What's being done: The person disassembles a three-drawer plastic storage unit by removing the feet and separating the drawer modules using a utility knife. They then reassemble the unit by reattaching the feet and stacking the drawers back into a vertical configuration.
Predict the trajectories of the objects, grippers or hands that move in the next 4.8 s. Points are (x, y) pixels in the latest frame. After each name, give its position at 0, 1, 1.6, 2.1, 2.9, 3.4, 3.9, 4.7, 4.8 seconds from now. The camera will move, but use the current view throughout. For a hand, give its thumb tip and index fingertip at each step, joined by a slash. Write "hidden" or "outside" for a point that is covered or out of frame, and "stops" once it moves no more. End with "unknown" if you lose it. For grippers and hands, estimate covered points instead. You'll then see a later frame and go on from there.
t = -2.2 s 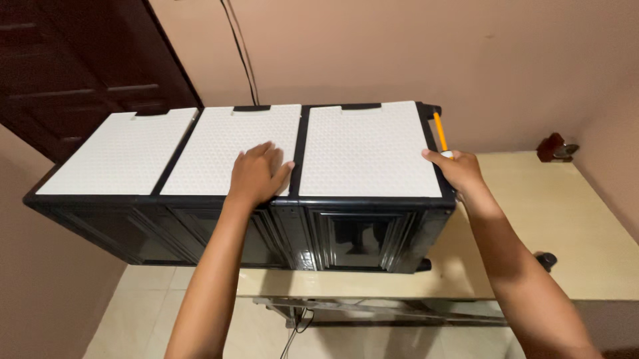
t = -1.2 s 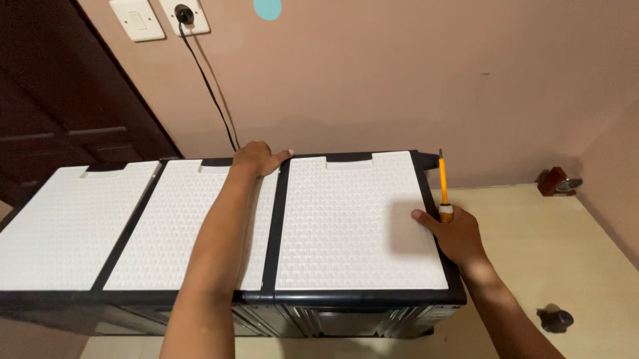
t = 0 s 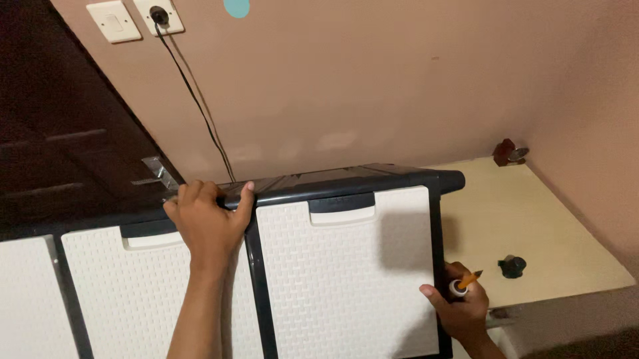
black and white plastic storage unit: (235, 274) (233, 264) (241, 242) (241, 245) (264, 253) (270, 264) stops
yellow and white screwdriver: (462, 285) (451, 283) (445, 297) (447, 297) (490, 325) (515, 310) (524, 294) (486, 335) (477, 338)
black plastic foot: (450, 181) (477, 213) (491, 264) (497, 272) (504, 280) stops
black plastic foot: hidden (402, 147) (431, 149) (434, 150) (450, 158) stops
left hand: (252, 187)/(225, 205) (272, 232)/(247, 240) (292, 276)/(266, 279) (303, 287)/(277, 288) (408, 304)/(383, 276) (479, 295)/(457, 265) (475, 295)/(457, 265) outside outside
right hand: (424, 288)/(437, 269) (427, 284)/(441, 272) (424, 300)/(438, 291) (428, 298)/(439, 288) (476, 319)/(477, 310) (517, 317)/(506, 309) (536, 311)/(517, 292) (495, 357)/(479, 336) outside/(474, 339)

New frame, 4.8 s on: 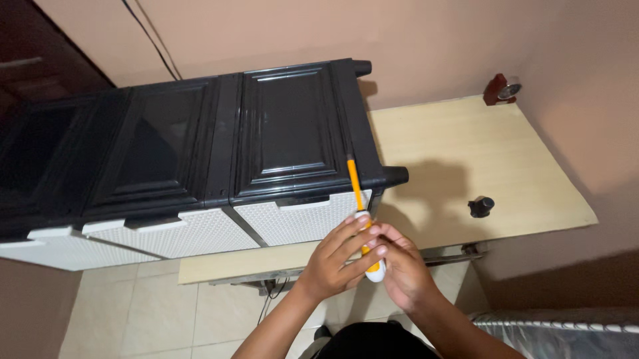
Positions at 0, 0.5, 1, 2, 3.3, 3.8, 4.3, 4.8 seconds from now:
yellow and white screwdriver: (363, 221) (304, 193) (313, 166) stops
black plastic foot: (394, 176) (394, 176) (393, 174) (390, 176) (386, 183) stops
left hand: (371, 259)/(385, 249) (299, 206)/(277, 190) (289, 166)/(277, 150) (303, 164)/(283, 146) (294, 161)/(278, 145) (295, 163)/(279, 144) (300, 166)/(283, 145) (301, 164)/(283, 145)
right hand: (376, 243)/(368, 228) (401, 200)/(403, 188) (388, 175)/(388, 166) (387, 177)/(386, 168) (384, 184)/(384, 179) (385, 184)/(386, 179) (386, 185)/(385, 177) (388, 184)/(389, 179)

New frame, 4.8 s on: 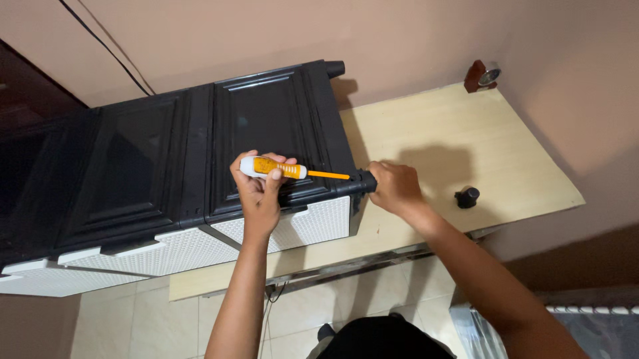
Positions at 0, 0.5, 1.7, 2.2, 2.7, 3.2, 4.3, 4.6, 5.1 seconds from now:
black and white plastic storage unit: (180, 177) (180, 177) (180, 177) (180, 177) (180, 177) (180, 177) (170, 191) (171, 197) (174, 202)
yellow and white screwdriver: (293, 172) (287, 166) (283, 163) (286, 160) (332, 179) (390, 147) (367, 184) (373, 194) (391, 214)
black plastic foot: (367, 182) (381, 175) (450, 198) stops
left hand: (277, 170)/(258, 151) (268, 165)/(249, 148) (260, 160)/(246, 150) (261, 160)/(250, 157) (326, 192)/(299, 186) (242, 180)/(220, 158) (211, 81)/(197, 98) (211, 81)/(196, 96) (206, 75)/(189, 91)
right hand: (372, 181)/(372, 176) (381, 187)/(387, 170) (452, 209)/(449, 186) (409, 201)/(407, 183) (353, 171)/(337, 168) (370, 148)/(382, 140) (347, 191)/(355, 189) (350, 201)/(363, 199) (363, 219)/(375, 208)

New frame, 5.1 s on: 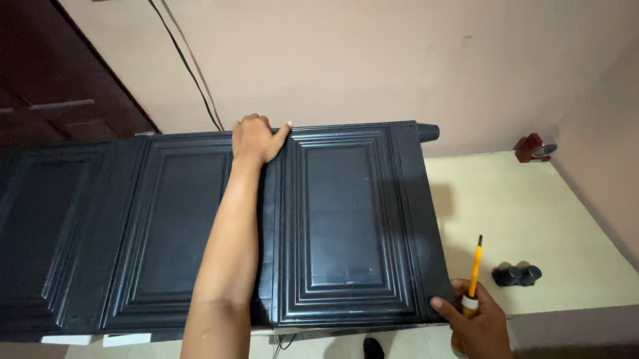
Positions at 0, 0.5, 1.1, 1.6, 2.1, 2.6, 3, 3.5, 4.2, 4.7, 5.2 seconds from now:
black and white plastic storage unit: (220, 234) (222, 236) (217, 235) (234, 240) (242, 230) (225, 231) (219, 234) (220, 239) (222, 241) (216, 238) (207, 231)
yellow and white screwdriver: (470, 299) outside outside (317, 356) (312, 337) (428, 351) (448, 211) (451, 191) (446, 189) (446, 195) (448, 218)
black plastic foot: (427, 133) (436, 140) (436, 148) (437, 160) (438, 170) (443, 179) (450, 181) (456, 186) (451, 185) (450, 188) (455, 208)
left hand: (290, 124)/(267, 135) (287, 130)/(264, 139) (277, 139)/(256, 146) (278, 154)/(250, 156) (282, 162)/(254, 161) (284, 164)/(258, 162) (283, 170)/(254, 164) (264, 210)/(201, 205) (251, 252)/(189, 268) (258, 252)/(199, 270) (264, 250)/(208, 267)
right hand: (437, 299)/(449, 286) (443, 318)/(422, 317) (361, 313)/(335, 326) (321, 303)/(280, 332) (310, 297)/(293, 311) (420, 329)/(427, 323) (411, 209)/(441, 194) (417, 194)/(444, 203) (416, 193)/(441, 204) (417, 198)/(440, 206) (418, 219)/(440, 227)

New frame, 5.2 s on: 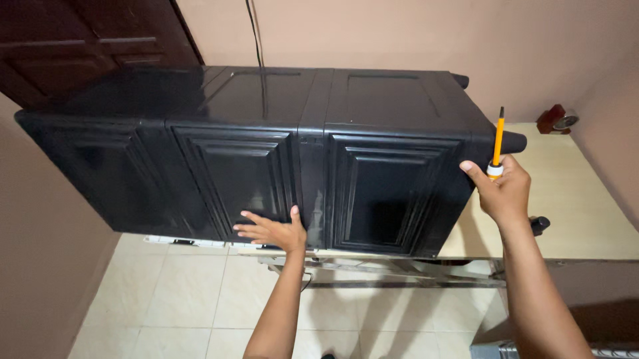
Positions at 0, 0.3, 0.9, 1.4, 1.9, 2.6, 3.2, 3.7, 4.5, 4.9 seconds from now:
black and white plastic storage unit: (260, 160) (252, 157) (262, 154) (268, 147) (283, 148) stops
yellow and white screwdriver: (496, 163) (488, 164) (488, 185) (491, 179) (479, 276) (473, 267) (464, 260) (465, 251) (463, 234) (465, 231)
black plastic foot: (512, 143) (504, 143) (508, 163) (513, 154) (509, 154) (509, 154) (509, 154) (509, 154) (485, 158) (486, 152)
left hand: (298, 202)/(242, 214) (300, 206)/(248, 216) (306, 214)/(257, 222) (309, 218)/(262, 216) (356, 225)/(345, 206) (423, 175)/(431, 128) (428, 176)/(436, 139) (444, 162)/(439, 134) (498, 161)/(457, 153) (495, 166)/(463, 153)
right hand: (465, 164)/(486, 173) (459, 165)/(480, 172) (462, 185)/(479, 190) (469, 176)/(481, 178) (487, 257)/(483, 258) (475, 262)/(465, 248) (465, 256)/(457, 241) (464, 251)/(454, 236) (469, 236)/(449, 222) (469, 233)/(449, 220)

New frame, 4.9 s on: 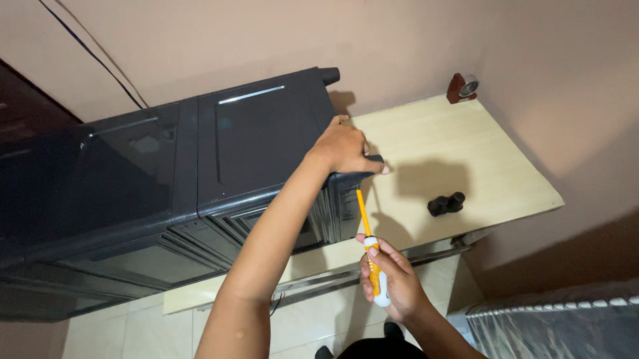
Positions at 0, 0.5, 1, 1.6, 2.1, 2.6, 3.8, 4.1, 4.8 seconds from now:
yellow and white screwdriver: (371, 247) (359, 247) (372, 246) (374, 256) (401, 221) (392, 155) (400, 154) (402, 153) (426, 156)
black plastic foot: (372, 164) (373, 164) (373, 163) (375, 164) (372, 167) (367, 165) (377, 166) (378, 167) (400, 158)
left hand: (386, 175)/(360, 162) (390, 171)/(360, 161) (388, 168)/(361, 163) (392, 172)/(359, 169) (383, 130)/(383, 127) (304, 147)/(285, 132) (306, 150)/(276, 137) stops
right hand: (373, 250)/(357, 238) (357, 246)/(345, 237) (370, 246)/(356, 236) (372, 258)/(358, 246) (399, 220)/(389, 205) (377, 153)/(376, 162) (387, 157)/(388, 171) (388, 155)/(388, 167) (420, 151)/(414, 156)

